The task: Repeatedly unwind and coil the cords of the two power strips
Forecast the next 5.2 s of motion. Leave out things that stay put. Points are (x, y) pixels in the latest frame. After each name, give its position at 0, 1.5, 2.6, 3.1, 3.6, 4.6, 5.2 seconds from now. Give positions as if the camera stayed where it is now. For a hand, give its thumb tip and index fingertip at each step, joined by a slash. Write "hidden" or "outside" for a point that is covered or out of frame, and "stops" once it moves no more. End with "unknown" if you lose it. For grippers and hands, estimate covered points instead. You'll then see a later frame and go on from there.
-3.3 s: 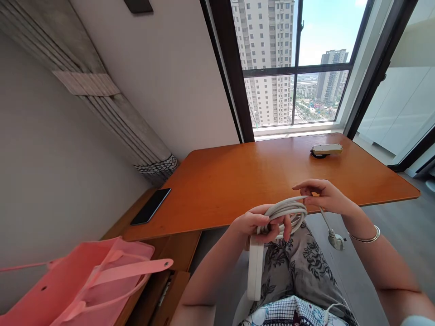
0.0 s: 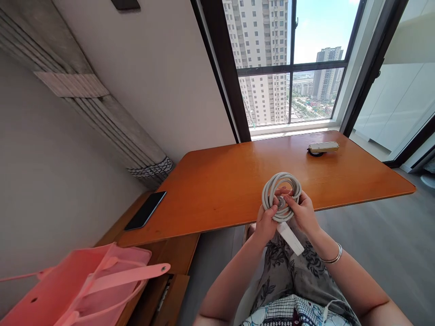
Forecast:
white power strip with white cord: (290, 238) (286, 217) (296, 202) (288, 195) (291, 191) hidden (330, 165)
left hand: (279, 205)/(278, 206) (255, 182)/(260, 180) (282, 188)/(285, 199) (281, 188)/(278, 194) (284, 186)/(284, 189) (291, 194)/(290, 191) (291, 195)/(291, 195)
right hand: (284, 195)/(288, 195) (293, 231)/(285, 215) (291, 188)/(290, 189) (290, 194)/(289, 184) (297, 189)/(297, 183) unknown

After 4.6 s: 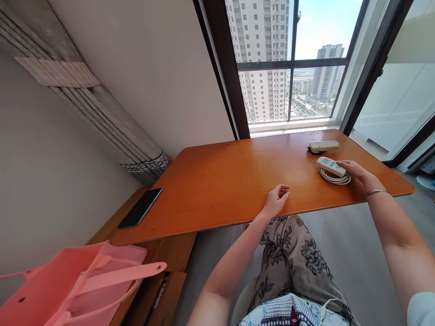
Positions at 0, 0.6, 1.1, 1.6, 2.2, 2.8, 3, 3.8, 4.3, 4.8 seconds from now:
left hand: (291, 193)/(289, 190) (290, 195)/(291, 194) (290, 196)/(291, 194) (290, 195)/(291, 194) (290, 195)/(291, 195) (259, 190)/(256, 184) (260, 191)/(256, 184) (259, 191)/(258, 188) stops

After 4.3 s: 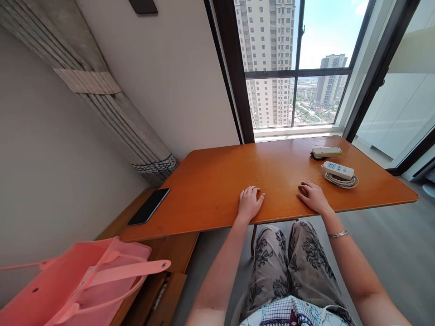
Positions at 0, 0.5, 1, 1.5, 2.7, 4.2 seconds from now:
white power strip with white cord: (338, 170) (338, 170) (338, 170) (338, 170) (327, 172) (355, 177)
left hand: (262, 194)/(261, 191) (261, 194)/(260, 191) (261, 194)/(260, 191) (262, 195)/(260, 191) (263, 196)/(262, 190) (212, 182)/(210, 183)
right hand: (298, 193)/(298, 188) (297, 193)/(297, 187) (297, 193)/(297, 188) (297, 193)/(296, 188) (322, 180)/(332, 172) (352, 176)/(348, 182)

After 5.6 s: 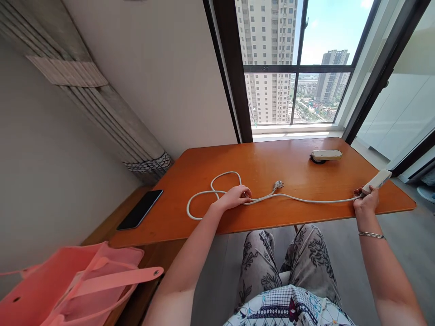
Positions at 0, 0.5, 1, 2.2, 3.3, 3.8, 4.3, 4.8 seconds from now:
white power strip with white cord: (376, 182) (376, 177) (368, 171) (365, 176) stops
beige power strip with black cord: (326, 155) (326, 155) (326, 155) (327, 157) (292, 170) (346, 173) (382, 177) (386, 184)
left hand: (249, 198)/(250, 198) (217, 187)/(219, 186) (225, 188)/(224, 183) (263, 206)/(264, 197) (267, 202)/(263, 188) (275, 187)/(276, 183) (265, 166)/(265, 173) (225, 169)/(227, 170)
right hand: (368, 186)/(370, 187) (365, 176)/(377, 180) (350, 167)/(364, 162) (318, 162)/(321, 152) (286, 185)/(292, 160) (336, 194)/(343, 160) (366, 189)/(383, 166) (379, 191)/(384, 181)

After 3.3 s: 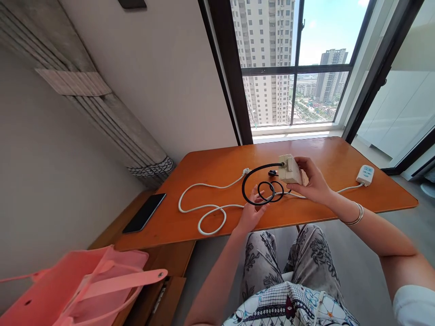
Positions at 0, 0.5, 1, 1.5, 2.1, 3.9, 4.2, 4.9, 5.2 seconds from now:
beige power strip with black cord: (290, 170) (343, 172) (378, 176) (383, 183) (381, 189) (384, 186) stops
left hand: (267, 203)/(263, 189) (275, 188)/(276, 184) (265, 168)/(265, 174) (225, 172)/(227, 173) (248, 196)/(251, 194) (259, 205)/(261, 201) stops
right hand: (284, 186)/(290, 161) (332, 194)/(339, 160) (363, 188)/(380, 165) (379, 189)/(383, 179) (384, 188)/(380, 187) unknown

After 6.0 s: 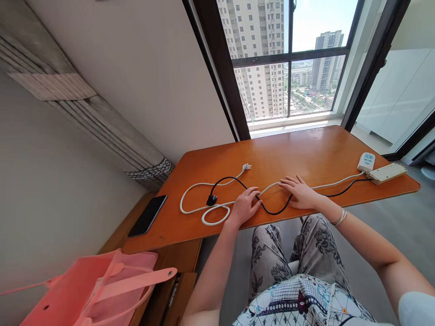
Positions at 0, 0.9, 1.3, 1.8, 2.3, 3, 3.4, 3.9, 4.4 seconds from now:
white power strip with white cord: (366, 162) (342, 172) (332, 176) (320, 178) (306, 181) (272, 179) (264, 185) (269, 183) (264, 181)
beige power strip with black cord: (387, 173) (357, 179) (345, 182) (348, 183) (329, 185) (282, 193) (275, 200) (261, 206) (267, 208)
left hand: (259, 200)/(261, 194) (247, 172)/(247, 170) (256, 164)/(254, 162) (261, 168)/(258, 167) (308, 185)/(294, 165) (264, 167)/(260, 173) (262, 174)/(256, 183) (250, 165)/(248, 178) (241, 155)/(245, 169)
right hand: (289, 203)/(278, 184) (282, 125)/(294, 127) (283, 53)/(292, 64) outside/(321, 4) (280, 10)/(292, 23) (344, 51)/(347, 53) (353, 83)/(358, 83) (332, 117)/(335, 126) (315, 169)/(315, 174)

